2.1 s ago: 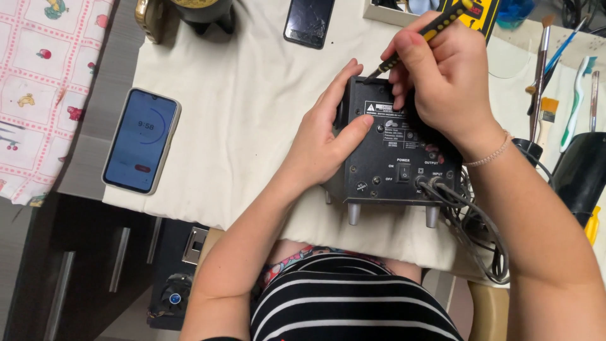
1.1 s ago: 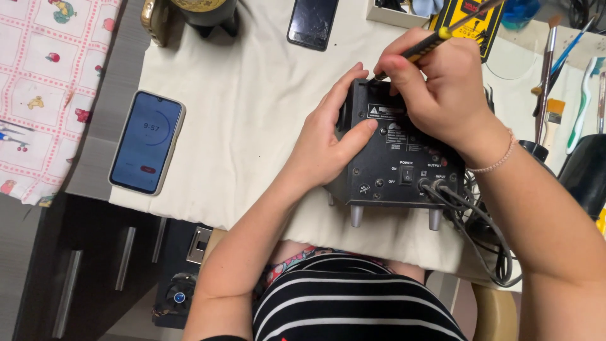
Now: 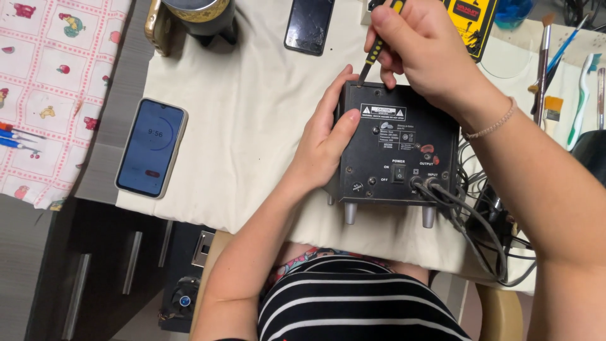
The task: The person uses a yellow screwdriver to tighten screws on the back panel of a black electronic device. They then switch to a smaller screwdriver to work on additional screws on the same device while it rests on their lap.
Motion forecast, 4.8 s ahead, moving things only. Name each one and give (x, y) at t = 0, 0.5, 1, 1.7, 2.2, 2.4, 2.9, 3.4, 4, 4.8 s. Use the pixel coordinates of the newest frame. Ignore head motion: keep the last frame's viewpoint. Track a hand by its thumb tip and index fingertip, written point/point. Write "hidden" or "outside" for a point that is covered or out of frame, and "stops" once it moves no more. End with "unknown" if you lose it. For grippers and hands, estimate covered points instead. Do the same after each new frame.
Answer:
yellow and black pry tool: (384, 30) (402, 99) (386, 30) (385, 19) (389, 20) (388, 18) (427, 35) (413, 67) (379, 27) (376, 17)
left hand: (354, 111)/(355, 77) (354, 110)/(357, 84) (352, 109)/(351, 74) (354, 103)/(362, 75) (364, 107)/(362, 82) (383, 124)/(355, 84) (365, 124)/(341, 80) (355, 126)/(340, 79) (359, 122)/(340, 77) (360, 125)/(361, 85)
right hand: (373, 9)/(367, 49) (363, 98)/(365, 94) (363, 38)/(359, 60) (369, 8)/(365, 46) (378, 4)/(367, 44) outside/(369, 41) (401, 37)/(385, 64) (378, 78)/(372, 82) (356, 39)/(359, 67) (361, 9)/(357, 52)

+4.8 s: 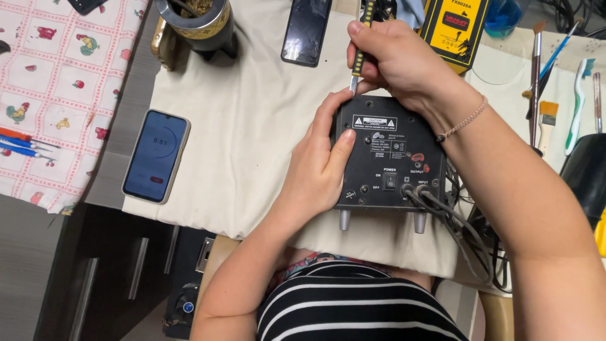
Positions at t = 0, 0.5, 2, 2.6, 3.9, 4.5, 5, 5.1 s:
yellow and black pry tool: (365, 30) (374, 32) (364, 35) (364, 38) (408, 115) (368, 92) (360, 80) (360, 74)
left hand: (348, 130)/(349, 93) (347, 128)/(345, 95) (342, 127)/(336, 85) (359, 140)/(342, 97) (364, 135)/(348, 91) (356, 135)/(347, 96) (342, 127)/(345, 86) (345, 131)/(350, 93)
right hand: (349, 24)/(348, 63) (356, 34)/(352, 66) (349, 25)/(347, 66) (352, 22)/(346, 63) (380, 107)/(384, 102) (356, 80)/(370, 74) (346, 62)/(369, 63) (345, 56)/(370, 55)

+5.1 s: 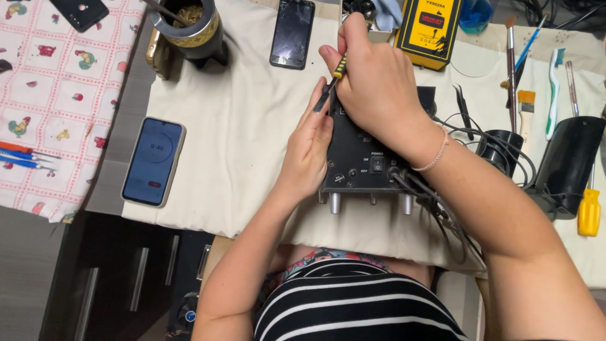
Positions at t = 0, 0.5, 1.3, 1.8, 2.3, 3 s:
yellow and black pry tool: (341, 66) (451, 102) (447, 106) (449, 99) (455, 100) (463, 93)
left hand: (330, 118)/(334, 85) (341, 111)/(346, 103) (338, 88)/(342, 92) (338, 89)/(347, 83) (322, 86)/(341, 85) (325, 85)/(351, 87)
right hand: (326, 50)/(348, 47) (422, 97)/(415, 85) (429, 82)/(430, 102) (432, 76)/(429, 94) (427, 79)/(409, 84) (435, 73)/(428, 91)

